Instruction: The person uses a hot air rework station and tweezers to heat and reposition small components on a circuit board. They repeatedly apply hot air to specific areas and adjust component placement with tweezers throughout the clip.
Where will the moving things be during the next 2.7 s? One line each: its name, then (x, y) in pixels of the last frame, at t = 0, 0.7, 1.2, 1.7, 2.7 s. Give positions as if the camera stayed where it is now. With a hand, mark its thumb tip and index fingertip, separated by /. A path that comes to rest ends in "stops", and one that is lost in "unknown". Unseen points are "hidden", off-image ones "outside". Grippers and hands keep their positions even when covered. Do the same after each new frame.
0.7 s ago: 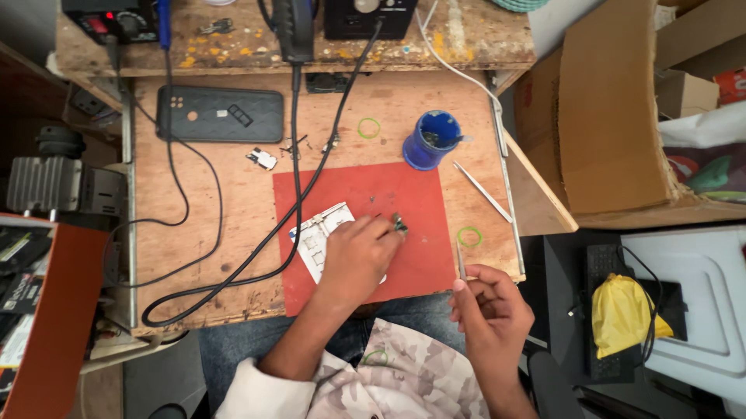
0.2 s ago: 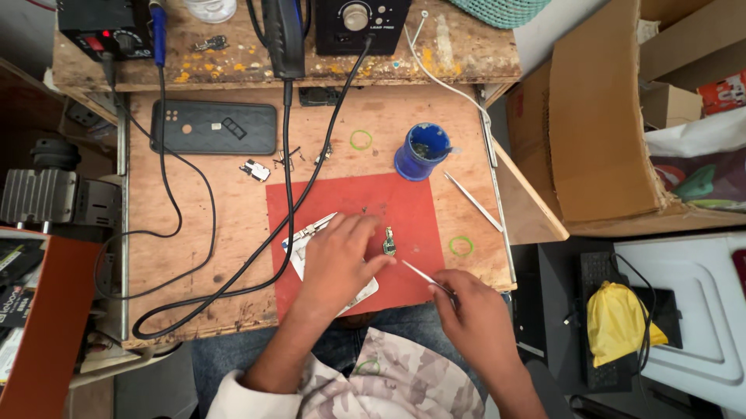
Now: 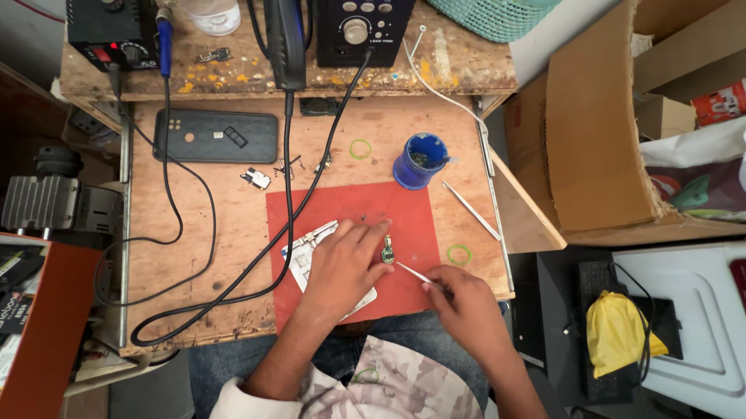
metal tweezers: (417, 275) (407, 267) (413, 271) (408, 266) (414, 256)
left hand: (390, 272)/(386, 222) (383, 263)/(386, 227) (348, 243)/(365, 236) (359, 233)/(364, 229) (380, 269)/(369, 242)
right hand: (428, 286)/(429, 281) (412, 275)/(416, 273) (422, 280)/(427, 282) (416, 274)/(422, 276) (422, 271)/(421, 268)

